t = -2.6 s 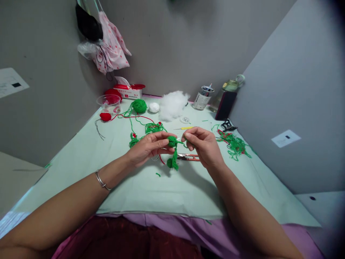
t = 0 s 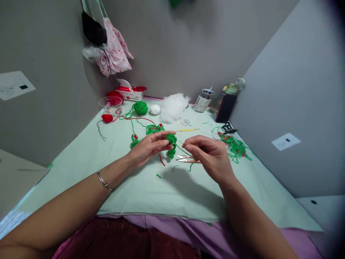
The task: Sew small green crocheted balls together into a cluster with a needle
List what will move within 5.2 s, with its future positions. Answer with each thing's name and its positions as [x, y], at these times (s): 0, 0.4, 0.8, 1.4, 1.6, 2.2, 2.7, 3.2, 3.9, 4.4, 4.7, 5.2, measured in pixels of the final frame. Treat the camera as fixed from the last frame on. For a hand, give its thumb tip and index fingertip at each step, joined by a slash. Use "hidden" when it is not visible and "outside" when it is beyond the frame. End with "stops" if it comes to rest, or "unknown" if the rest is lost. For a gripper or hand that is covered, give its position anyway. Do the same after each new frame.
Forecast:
green crocheted two-ball cluster: [171, 146] [170, 148] [170, 149] [170, 146] [170, 147] [169, 147] [169, 148] [169, 159] [169, 164] [165, 153] stops
left hand: [171, 142]/[175, 134] [171, 140]/[172, 135] [170, 140]/[173, 136] [172, 143]/[172, 136] [172, 142]/[172, 138] [173, 142]/[170, 138] [172, 141]/[171, 137] [177, 148]/[174, 148] [177, 155]/[175, 156] [172, 142]/[174, 139] stops
right hand: [185, 145]/[183, 149] [180, 147]/[178, 149] [181, 147]/[179, 151] [180, 145]/[175, 147] [180, 146]/[176, 148] [179, 144]/[177, 146] [175, 143]/[176, 145] [175, 146]/[175, 148] [208, 125]/[209, 127] [186, 140]/[183, 142] [180, 147]/[178, 149] [180, 148]/[179, 152]

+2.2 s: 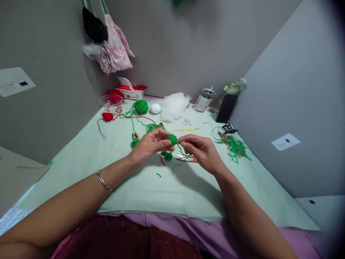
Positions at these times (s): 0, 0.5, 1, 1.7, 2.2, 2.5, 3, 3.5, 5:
green crocheted two-ball cluster: [170, 146] [170, 147] [170, 158] [169, 163] [166, 152] [164, 151] [164, 151] [164, 151] [166, 148]
left hand: [173, 141]/[170, 137] [173, 140]/[171, 136] [177, 147]/[174, 147] [178, 154]/[175, 155] [172, 141]/[175, 138] [171, 140]/[174, 137] [173, 142]/[173, 138] [174, 143]/[173, 138] [175, 146]/[172, 142]
right hand: [180, 143]/[177, 145] [176, 142]/[176, 144] [176, 145]/[175, 147] [209, 124]/[210, 126] [186, 139]/[184, 141] [181, 146]/[179, 148] [181, 147]/[180, 151] [182, 146]/[180, 151] [176, 148]/[174, 145]

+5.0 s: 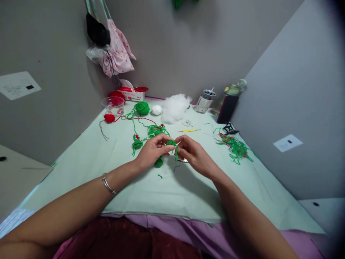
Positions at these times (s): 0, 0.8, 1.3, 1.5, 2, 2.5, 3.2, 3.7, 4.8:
green crocheted two-ball cluster: [167, 150] [173, 162] [165, 163] [163, 159] [164, 155] [163, 153] [166, 152] [165, 153] [219, 106]
orange thread snips: [184, 160] [184, 160] [184, 160] [184, 160] [184, 160] [191, 148] [179, 146] [193, 141] [189, 158]
metal sewing needle: [177, 145] [190, 137] hidden hidden hidden hidden hidden hidden hidden
left hand: [176, 147]/[174, 143] [183, 157]/[182, 157] [175, 151]/[177, 150] [171, 145]/[175, 150] [172, 144]/[177, 140] [171, 146]/[174, 131] [174, 152]/[179, 136] [172, 141]/[174, 128] [183, 134]/[183, 120]
right hand: [177, 149]/[176, 146] [188, 132]/[189, 135] [195, 130]/[200, 132] [203, 129]/[206, 130] [203, 133]/[201, 137] [191, 148]/[190, 153] [177, 148]/[174, 149] [192, 145]/[185, 148] [236, 83]/[236, 90]

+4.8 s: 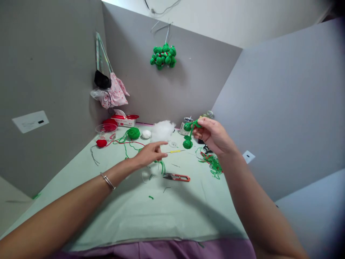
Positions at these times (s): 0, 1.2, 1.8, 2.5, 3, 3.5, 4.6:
green crocheted two-ball cluster: [189, 134] [151, 200] [155, 195] stops
small red crocheted bud with green yarn tail: hidden hidden [126, 147] [151, 158] [160, 173] [155, 164] [151, 170]
left hand: [169, 155]/[168, 143] [131, 169]/[131, 164] [128, 150]/[125, 150] [151, 160]/[147, 155] [166, 161]/[162, 170] [156, 154]/[158, 157] [160, 162]/[160, 166]
right hand: [196, 121]/[198, 124] [150, 178]/[152, 180] [161, 156]/[162, 162] [168, 153]/[169, 156] [162, 159]/[168, 164] [167, 160]/[165, 163] [161, 157]/[163, 159]

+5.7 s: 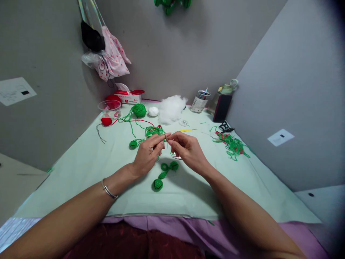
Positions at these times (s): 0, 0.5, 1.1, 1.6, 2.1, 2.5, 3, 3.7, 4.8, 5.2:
left hand: [164, 141]/[172, 141] [164, 142]/[171, 145] [164, 144]/[171, 137] [162, 143]/[169, 135] [162, 144]/[169, 139] [161, 146]/[169, 140] [161, 145]/[168, 140] [164, 138]/[162, 140] [164, 139]/[161, 137] [162, 139]/[158, 141]

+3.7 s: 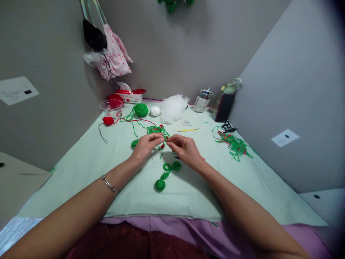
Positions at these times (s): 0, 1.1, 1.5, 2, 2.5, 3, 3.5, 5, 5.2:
green crocheted two-ball cluster: [167, 174] [167, 174] [167, 174] [167, 174] [167, 174] [167, 174] [167, 174] [170, 149] [167, 150]
metal sewing needle: [167, 141] [168, 140] [170, 137] [172, 135] [178, 134] [171, 140] hidden [179, 129] [177, 128]
small red crocheted bud with green yarn tail: [162, 146] [165, 145] [165, 142] [168, 142] [173, 150] [166, 156] [186, 153] [182, 151] [181, 154]
left hand: [166, 138]/[164, 140] [166, 139]/[163, 137] [164, 139]/[160, 141] [167, 138]/[164, 142] [172, 149]/[173, 148] [175, 143]/[173, 147] [174, 161]/[171, 160] [173, 142]/[169, 145] [172, 142]/[169, 142]
right hand: [167, 143]/[167, 146] [169, 141]/[168, 144] [171, 139]/[171, 142] [173, 134]/[175, 137] [178, 130]/[180, 133] [170, 138]/[175, 140] [188, 123]/[192, 130] [180, 132]/[181, 136] [180, 133]/[181, 135]

